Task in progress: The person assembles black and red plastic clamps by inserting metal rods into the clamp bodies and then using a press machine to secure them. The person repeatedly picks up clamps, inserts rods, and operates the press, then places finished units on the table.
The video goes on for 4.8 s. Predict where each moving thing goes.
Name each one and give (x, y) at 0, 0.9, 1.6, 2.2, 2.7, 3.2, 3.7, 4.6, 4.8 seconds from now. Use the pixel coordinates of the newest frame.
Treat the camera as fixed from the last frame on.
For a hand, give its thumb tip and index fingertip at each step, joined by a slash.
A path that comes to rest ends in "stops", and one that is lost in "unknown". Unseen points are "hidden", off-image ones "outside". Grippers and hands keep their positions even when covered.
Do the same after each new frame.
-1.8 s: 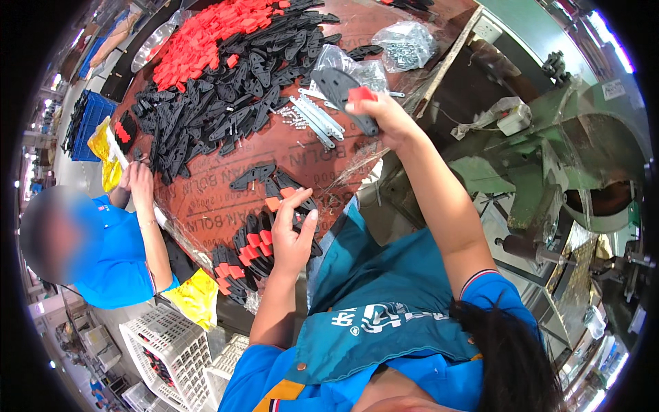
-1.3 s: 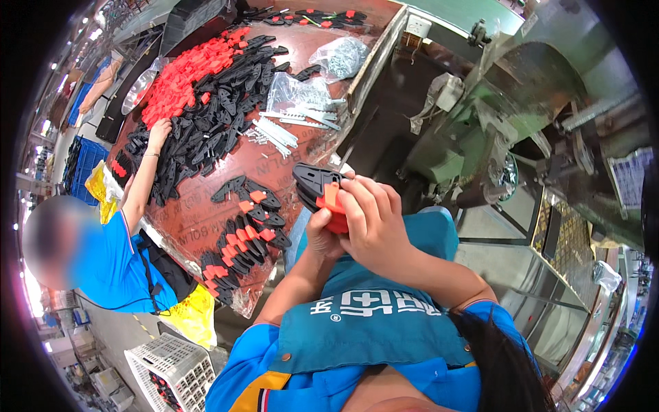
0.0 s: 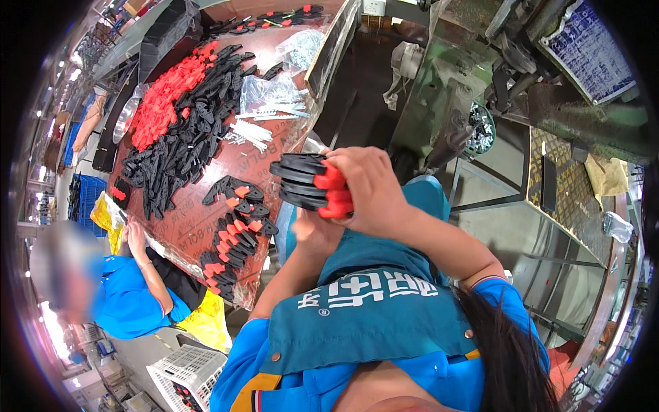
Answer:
stack of black and red clamps: (312, 185) (333, 249) (329, 199) (338, 200) (341, 207) (346, 212) (355, 207) (354, 198) (361, 193)
black clamp with red tab: hidden hidden hidden (349, 182) (363, 176) (372, 175) (436, 175) (452, 130) (453, 128)
left hand: (292, 223)/(321, 160) (304, 225)/(349, 209) (312, 210)/(325, 191) (303, 204)/(334, 169) (303, 202)/(345, 175) (314, 206)/(339, 170) (323, 193)/(348, 174) (321, 178)/(347, 172) (333, 172)/(354, 172)
right hand: (333, 201)/(332, 158) (368, 234)/(329, 247) (337, 235)/(335, 174) (371, 229)/(376, 174) (384, 179)/(381, 157) (368, 200)/(380, 173) (428, 194)/(455, 168) (447, 152)/(470, 126) (447, 148)/(471, 130)

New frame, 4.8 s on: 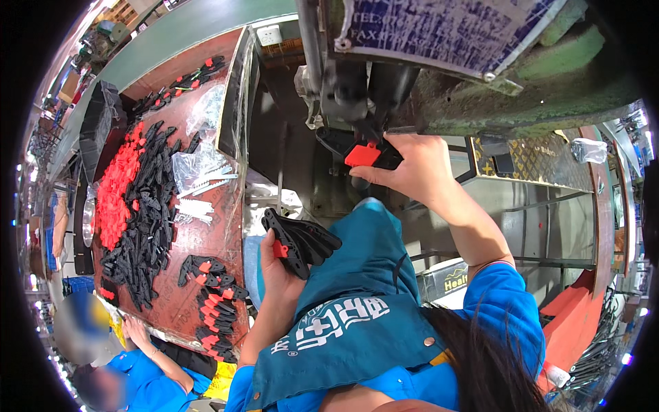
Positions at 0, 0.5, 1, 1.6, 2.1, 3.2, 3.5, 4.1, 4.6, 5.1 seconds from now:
stack of black and red clamps: (300, 241) (300, 245) (294, 225) (311, 226) (308, 222) (320, 209) (310, 208) (318, 206) (312, 213) (323, 225)
black clamp with red tab: (359, 150) (346, 184) hidden hidden hidden hidden hidden hidden hidden hidden
black clamp with red tab: hidden hidden hidden (351, 184) (356, 145) hidden hidden hidden hidden hidden
black clamp with red tab: hidden hidden hidden hidden hidden hidden hidden (356, 139) (354, 148) (358, 158)
left hand: (267, 232)/(287, 224) (254, 231)/(298, 203) (275, 227)/(300, 206) (282, 226)/(295, 206) (276, 224)/(291, 200) (275, 205)/(306, 178) (281, 217)/(314, 189) (271, 208)/(298, 184) (272, 206)/(300, 186) (274, 212)/(317, 186)
right hand: (358, 175)/(381, 143) (350, 207)/(375, 173) (313, 278)/(303, 213) (348, 203)/(364, 169) (360, 168)/(377, 140) (361, 249)/(363, 162) (323, 244)/(325, 190) (357, 161)/(385, 133) (353, 171)/(384, 150) (363, 187)/(384, 141)

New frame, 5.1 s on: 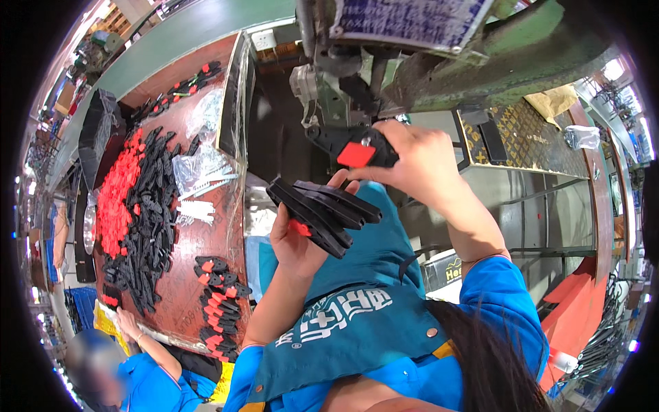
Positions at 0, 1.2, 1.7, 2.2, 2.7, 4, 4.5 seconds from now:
stack of black and red clamps: (322, 212) (293, 241) (266, 225) (281, 231) (282, 230) (311, 220) (300, 209)
black clamp with red tab: hidden (296, 285) (288, 234) (303, 227) (364, 155) (359, 134) hidden
left hand: (275, 202)/(315, 176) (270, 235)/(296, 234) (240, 226)/(262, 212) (260, 223)/(274, 216) (251, 226)/(264, 217) (270, 193)/(312, 182) (270, 202)/(291, 182)
right hand: (359, 174)/(378, 131) (316, 284)/(298, 273) (300, 243)/(293, 223) (309, 250)/(313, 208) (369, 172)/(382, 141) (356, 161)/(376, 121) (325, 249)/(314, 187)

